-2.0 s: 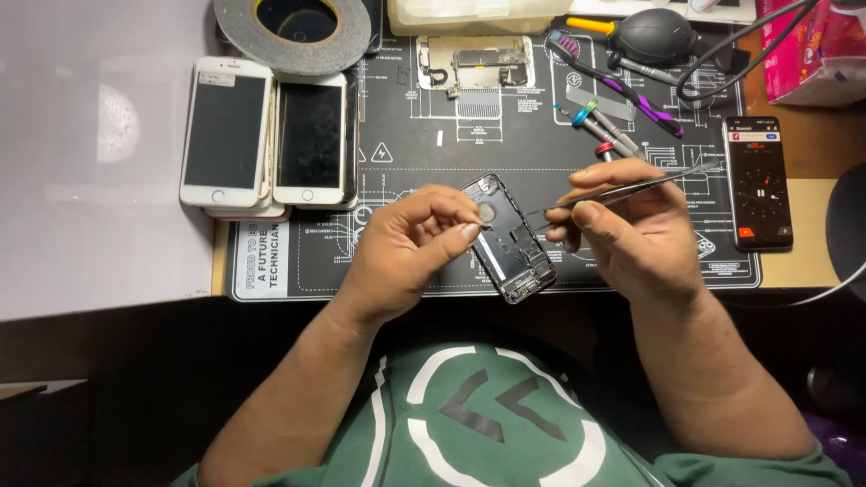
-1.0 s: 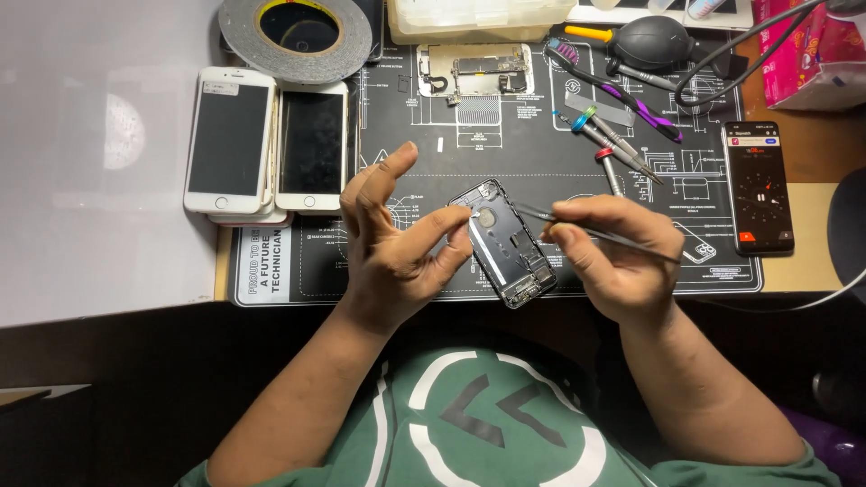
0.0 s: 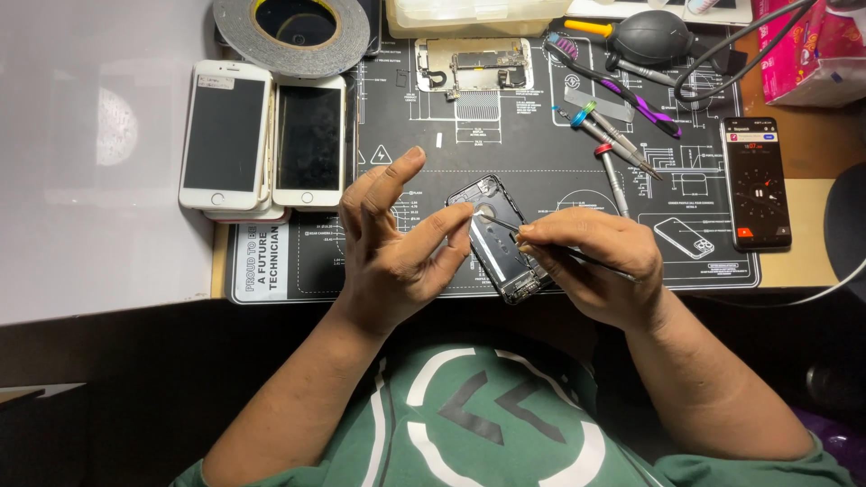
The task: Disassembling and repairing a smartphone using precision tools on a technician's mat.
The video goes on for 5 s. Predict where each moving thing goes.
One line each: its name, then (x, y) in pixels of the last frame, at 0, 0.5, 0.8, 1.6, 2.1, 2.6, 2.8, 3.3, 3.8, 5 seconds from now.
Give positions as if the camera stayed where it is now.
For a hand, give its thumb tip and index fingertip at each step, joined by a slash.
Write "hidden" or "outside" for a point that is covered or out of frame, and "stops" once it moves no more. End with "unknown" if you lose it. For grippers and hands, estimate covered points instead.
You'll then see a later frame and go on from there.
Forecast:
dark metal tweezers: (558, 248) (573, 235) (565, 232) (572, 231) (554, 236) stops
small white adhesive tab: (478, 212) (518, 183) (515, 178) (525, 177) hidden hidden hidden hidden (498, 193) hidden
left hand: (462, 213)/(469, 210) (423, 189)/(419, 175) (431, 182)/(403, 227) (492, 179)/(480, 197) (494, 179)/(476, 191) (483, 184)/(474, 186) (486, 183)/(478, 187) (485, 184)/(477, 190) (484, 186)/(473, 196) (469, 184)/(469, 204)
right hand: (530, 248)/(526, 237) (551, 229)/(541, 225) (548, 231)/(538, 214) (555, 229)/(546, 210) (545, 239)/(536, 225) (545, 240)/(533, 228) stops

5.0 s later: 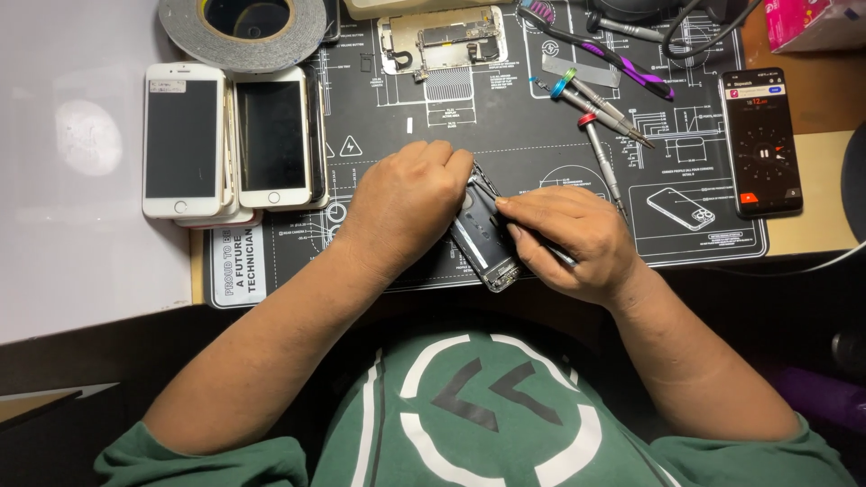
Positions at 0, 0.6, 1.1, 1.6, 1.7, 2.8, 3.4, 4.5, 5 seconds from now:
left hand: (439, 168)/(440, 189) (455, 168)/(447, 171) (456, 166)/(447, 173) (448, 187)/(445, 189) (449, 188)/(447, 188) (453, 181)/(438, 191) (454, 182)/(435, 195) (456, 166)/(440, 185) (456, 165)/(439, 179)
right hand: (515, 225)/(500, 210) (502, 220)/(486, 200) (499, 219)/(483, 200) (497, 220)/(481, 201) (498, 220)/(482, 201) (512, 216)/(495, 197) (507, 211)/(490, 191) stops

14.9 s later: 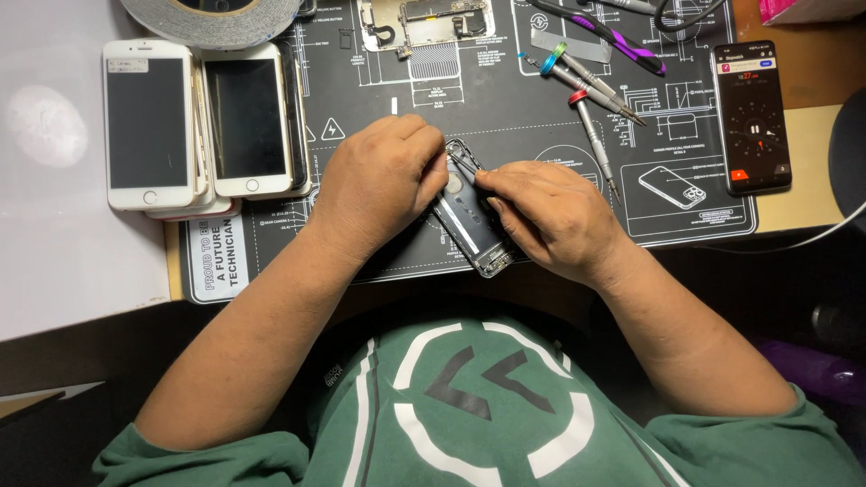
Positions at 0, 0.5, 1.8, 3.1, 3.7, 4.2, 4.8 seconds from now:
dark metal tweezers: (499, 196) (508, 193) (547, 170) (485, 196) (489, 227) (527, 199) (562, 159)
left hand: (441, 148)/(428, 162) (442, 150)/(431, 160) (397, 199)/(398, 175) (404, 205)/(399, 188) (405, 209)/(407, 186) (408, 211)/(409, 193) (443, 229)/(425, 204)
right hand: (496, 196)/(478, 176) (505, 191)/(486, 174) (535, 159)/(528, 149) (486, 204)/(468, 179) (483, 237)/(471, 208) (521, 208)/(518, 195) (574, 184)/(560, 156)

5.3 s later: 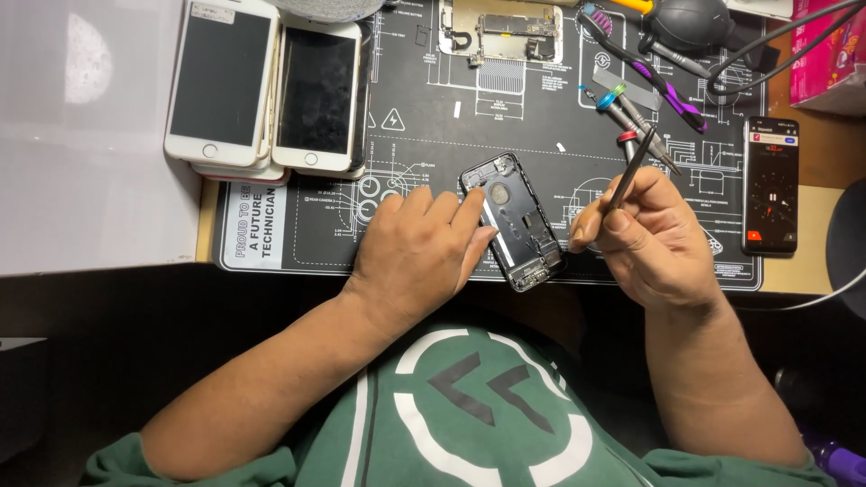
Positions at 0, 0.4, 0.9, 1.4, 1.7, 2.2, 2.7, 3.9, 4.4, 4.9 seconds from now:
dark metal tweezers: (626, 180) (631, 194) (659, 180) (660, 178) (672, 173) (684, 184) (682, 189) (605, 156) (602, 145) (602, 145)
open black phone housing: (511, 222) (513, 222) (515, 219) (512, 220) (516, 219) (517, 220) (517, 220) (514, 181) stops
left hand: (494, 228)/(478, 195) (493, 228)/(481, 210) (498, 239)/(479, 239) (487, 274)/(500, 267) (497, 262)/(498, 256) (468, 206)/(457, 221) (479, 234)/(473, 244) (526, 216)/(511, 127) (442, 165)/(437, 187) (433, 163)/(427, 184)
right hand: (614, 218)/(610, 204) (619, 235)/(615, 219) (634, 223)/(632, 206) (635, 222)/(632, 205) (640, 220)/(638, 202) (649, 231)/(648, 213) (649, 232)/(645, 217) (613, 181)/(616, 178) (556, 25)/(536, 17) (539, 11)/outside

